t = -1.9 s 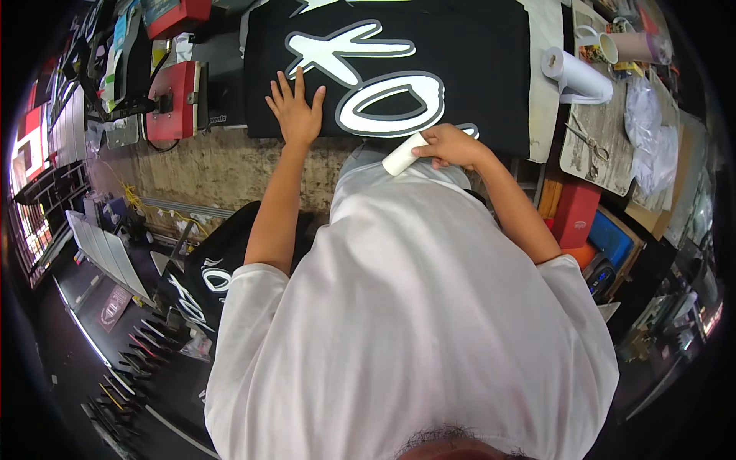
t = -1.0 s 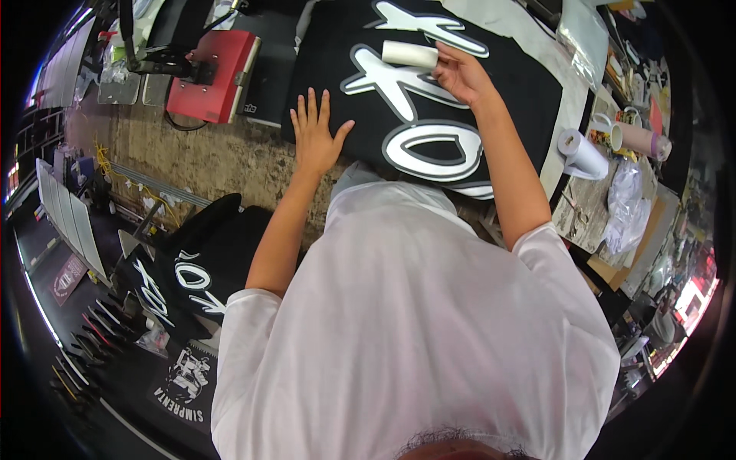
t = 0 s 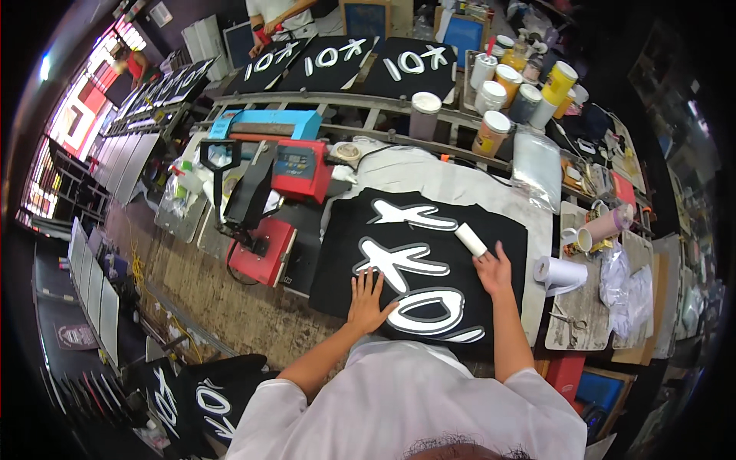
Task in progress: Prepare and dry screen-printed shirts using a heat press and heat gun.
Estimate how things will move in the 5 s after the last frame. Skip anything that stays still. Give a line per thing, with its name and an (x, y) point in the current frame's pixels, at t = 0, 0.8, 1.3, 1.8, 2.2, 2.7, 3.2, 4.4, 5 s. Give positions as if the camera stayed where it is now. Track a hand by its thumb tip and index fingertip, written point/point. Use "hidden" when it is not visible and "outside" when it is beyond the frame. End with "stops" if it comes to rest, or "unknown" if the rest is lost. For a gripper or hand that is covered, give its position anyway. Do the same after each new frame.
white lint roller: (471, 240) (514, 257) (526, 269) (456, 348) (483, 356) (537, 311) (539, 299) hidden hidden
right hand: (498, 242)/(478, 245) (535, 267)/(518, 263) (550, 274)/(532, 268) (460, 330)/(458, 339) (487, 351)/(485, 356) (534, 315)/(536, 313) (532, 309)/(538, 304) (457, 330)/(472, 301) (424, 316)/(427, 294)

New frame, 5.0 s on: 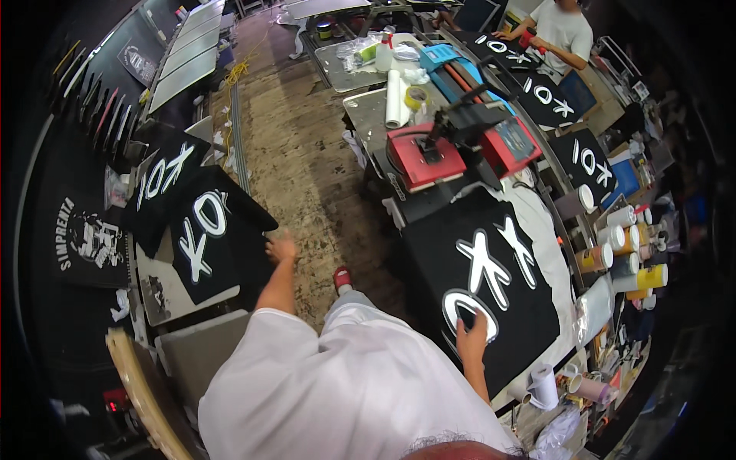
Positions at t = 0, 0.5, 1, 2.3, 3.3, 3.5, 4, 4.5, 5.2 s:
left hand: (286, 229)/(270, 236) (206, 246)/(195, 264) (209, 194)/(193, 192) (241, 41)/(241, 44) (235, 22)/(235, 24) (233, 19)/(233, 20) (235, 13)/(235, 16) outside outside
right hand: (460, 321)/(476, 309) (358, 251)/(368, 246) (298, 166)/(303, 168) (283, 35)/(283, 39) outside outside outside outside outside

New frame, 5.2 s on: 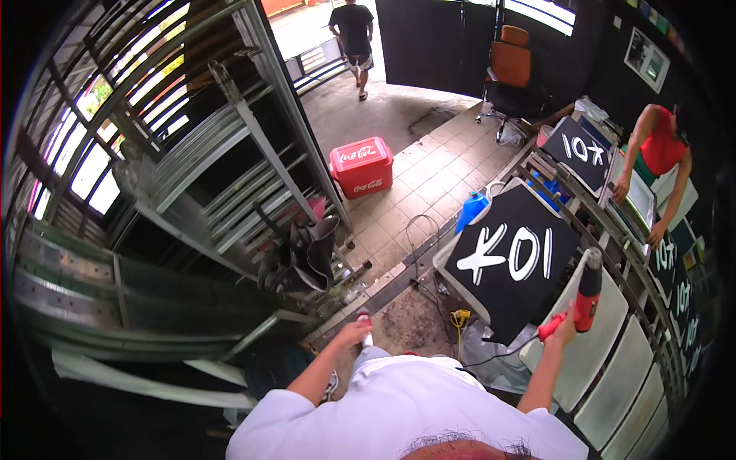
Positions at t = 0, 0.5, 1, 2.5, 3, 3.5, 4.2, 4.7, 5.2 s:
red and black heat gun: (585, 302) (493, 165) (490, 123) (450, 66) (476, 46) (488, 41) (477, 46) (466, 43) (493, 58)
left hand: (372, 328)/(372, 330) (425, 291)/(420, 293) (375, 170)/(374, 178) (411, 56)/(413, 60) (461, 63)/(461, 66) (485, 64)/(487, 67) (464, 92)/(470, 95) (427, 95)/(425, 100) (465, 76)/(463, 82)
right hand: (573, 301)/(565, 311) (483, 192)/(490, 196) (486, 157)/(491, 153) (452, 86)/(455, 89) (478, 61)/(479, 66) (490, 54)/(492, 59) (478, 57)/(482, 61) (466, 59)/(474, 59) (491, 72)/(502, 75)

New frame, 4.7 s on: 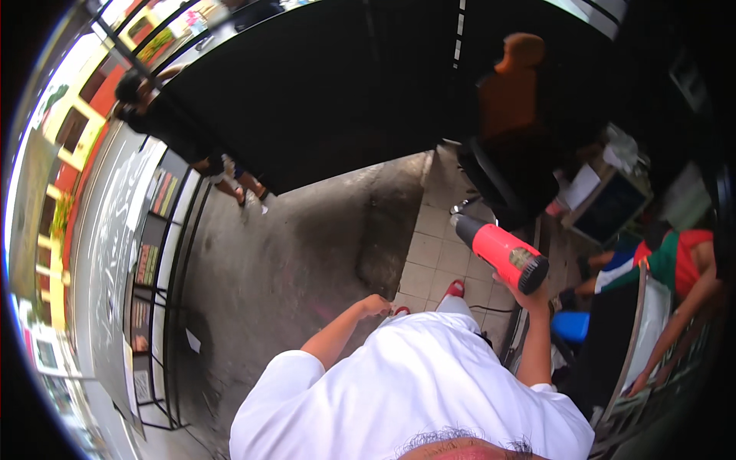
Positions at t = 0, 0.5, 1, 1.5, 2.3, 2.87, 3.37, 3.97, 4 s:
red and black heat gun: (501, 250) (558, 262) (575, 280) (572, 235) (568, 241) (559, 264) (558, 262) stops
left hand: (393, 305)/(390, 310) (446, 215)/(443, 226) (525, 179)/(522, 190) (542, 157)/(535, 169) (559, 166)/(552, 178) (496, 195)/(487, 191) (510, 205)/(501, 202) stops
right hand: (494, 279)/(508, 258) (550, 281)/(565, 265) (565, 291)/(572, 287) (559, 232)/(564, 243) (554, 239)/(560, 249) (544, 259)/(552, 269) (543, 257)/(551, 267) (547, 252)/(554, 264) (547, 252)/(554, 264)

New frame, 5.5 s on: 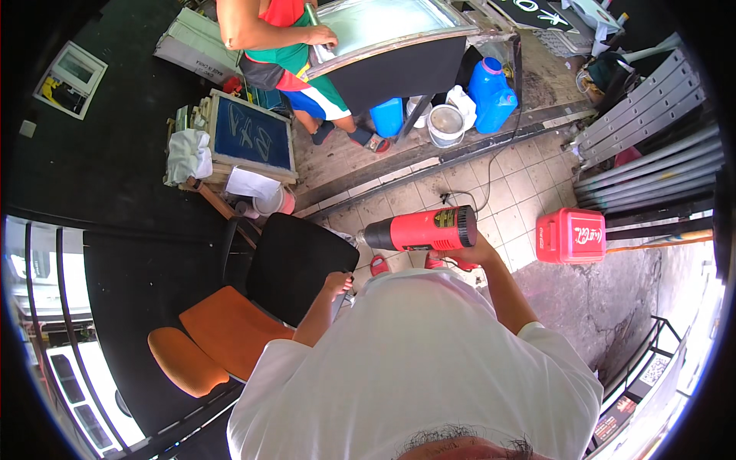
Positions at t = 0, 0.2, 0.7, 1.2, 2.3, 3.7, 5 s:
red and black heat gun: (421, 230) (421, 230) (419, 229) (422, 227) (419, 229) (403, 236) (279, 55)
left hand: (351, 272)/(352, 281) (351, 272)/(352, 281) (350, 272)/(351, 281) (350, 272)/(351, 281) (350, 273)/(351, 281) (272, 256)/(286, 251) (360, 152)/(363, 136)
right hand: (432, 257)/(431, 235) (432, 258)/(431, 236) (431, 257)/(430, 235) (432, 255)/(431, 234) (431, 256)/(430, 236) (419, 266)/(416, 240) (283, 71)/(282, 75)

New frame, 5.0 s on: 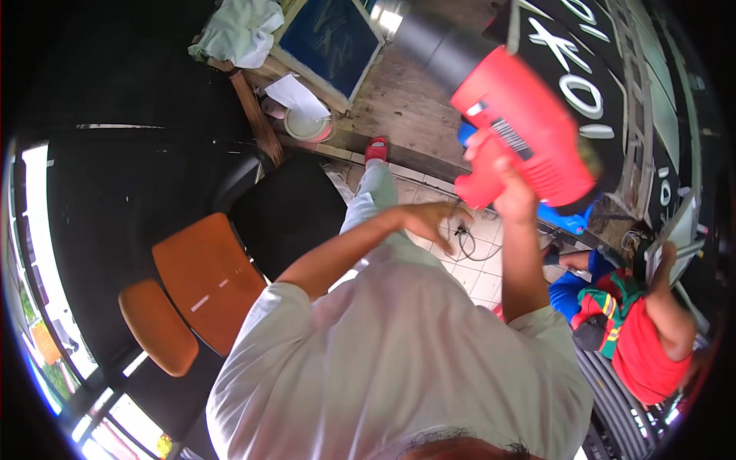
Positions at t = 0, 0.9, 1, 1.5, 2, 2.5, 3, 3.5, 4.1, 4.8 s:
red and black heat gun: (512, 109) hidden hidden hidden hidden (645, 47) (637, 69) (633, 66) (625, 63) (622, 57)
left hand: (452, 249)/(466, 223) outside outside outside outside outside outside outside stops

